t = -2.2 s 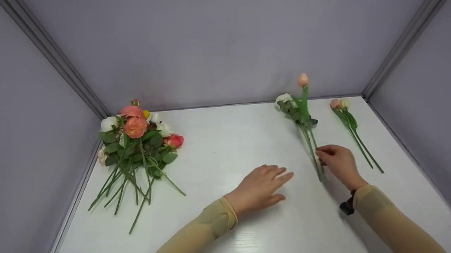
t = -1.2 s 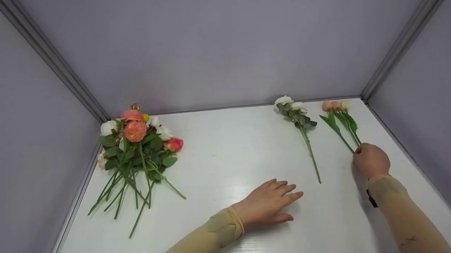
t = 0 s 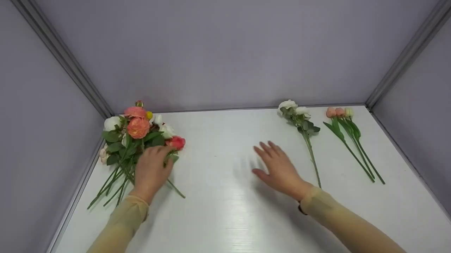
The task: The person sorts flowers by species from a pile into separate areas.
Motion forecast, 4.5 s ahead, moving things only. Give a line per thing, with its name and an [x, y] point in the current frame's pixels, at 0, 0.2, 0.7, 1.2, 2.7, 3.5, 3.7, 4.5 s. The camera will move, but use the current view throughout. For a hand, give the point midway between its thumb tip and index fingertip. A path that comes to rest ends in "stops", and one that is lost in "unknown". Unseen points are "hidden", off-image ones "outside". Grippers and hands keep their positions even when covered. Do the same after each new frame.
coral peony stem: [142, 143] [142, 143] [142, 145] [143, 143] [251, 136] [243, 142] [244, 143] [249, 142]
left hand: [176, 152] [150, 154] [146, 151] [148, 150] [253, 149] [250, 154] stops
right hand: [255, 156] [214, 172] [176, 195] unknown

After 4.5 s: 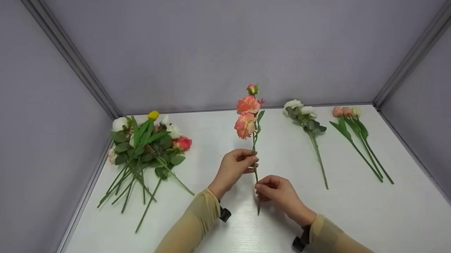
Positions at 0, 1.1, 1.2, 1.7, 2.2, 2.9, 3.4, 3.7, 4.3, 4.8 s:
coral peony stem: [254, 142] [297, 140] stops
white tulip: [142, 153] [142, 153] [142, 153] [142, 153] [142, 153] [142, 153] [137, 147] [165, 138] [247, 140] [252, 140]
left hand: [257, 155] [275, 188] [274, 189] [268, 187] [194, 150] [139, 153] [138, 147] [167, 140] [247, 143] [252, 138]
right hand: [256, 185] [309, 167] [310, 166] [309, 165] [267, 164] [192, 189] [214, 180] [233, 170] [249, 181] [253, 187]

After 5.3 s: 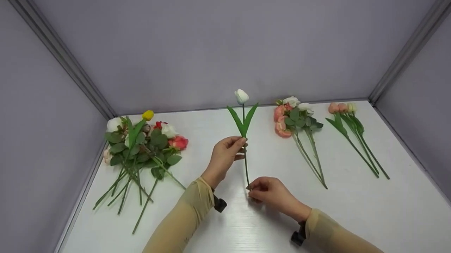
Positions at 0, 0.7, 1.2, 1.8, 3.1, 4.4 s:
white tulip: [245, 142] [252, 149] [291, 138] [357, 133] [350, 135] [350, 135]
left hand: [246, 139] [252, 144] [277, 163] [305, 203] [258, 169] [129, 150]
right hand: [249, 191] [257, 181] [297, 167] [361, 155] [327, 138] [206, 192]

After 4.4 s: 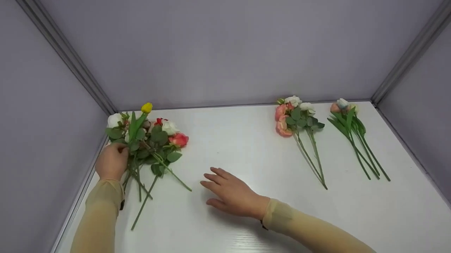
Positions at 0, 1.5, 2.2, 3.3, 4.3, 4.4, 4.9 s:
yellow tulip: [129, 145] [255, 148] [255, 150] [338, 132] [360, 135] stops
left hand: [130, 146] [255, 146] [255, 148] [295, 190] [308, 208] [305, 205] [249, 170]
right hand: [205, 190] [256, 190] [257, 188] [341, 155] [368, 152] [368, 149] [317, 140]

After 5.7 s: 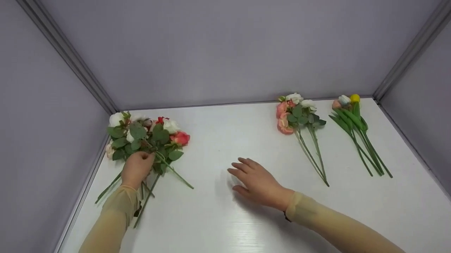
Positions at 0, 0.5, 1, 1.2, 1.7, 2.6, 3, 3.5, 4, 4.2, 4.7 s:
pale blush peony stem: [149, 145] [150, 145] [148, 144] [149, 140] [218, 140] [253, 141] [252, 142] [253, 146] [250, 146] [250, 147] [275, 141]
left hand: [156, 157] [160, 153] [159, 151] [162, 147] [223, 150] [254, 150] [253, 151] [255, 154] [255, 153] [256, 154] [269, 163]
right hand: [232, 177] [206, 184] [218, 181] [224, 179] [237, 182] [249, 184] [248, 187] [251, 188] [254, 185] [256, 186] [281, 171]

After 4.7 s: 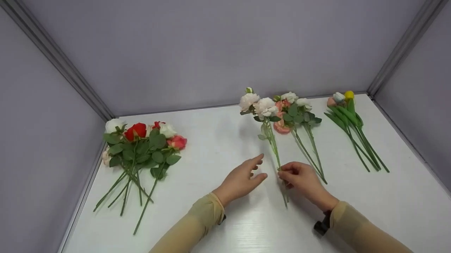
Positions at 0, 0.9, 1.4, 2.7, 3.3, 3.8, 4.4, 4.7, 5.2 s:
pale blush peony stem: [271, 141] [307, 130] stops
red rose: [134, 160] [134, 160] [134, 160] [132, 163] [132, 162] [130, 151] [221, 138] [239, 140] [242, 146]
left hand: [266, 164] [288, 196] [282, 191] [133, 162] [135, 163] [135, 152] [222, 143] [242, 146] [246, 154]
right hand: [278, 171] [311, 152] [312, 145] [198, 195] [197, 201] [206, 195] [234, 178] [246, 183] [248, 187]

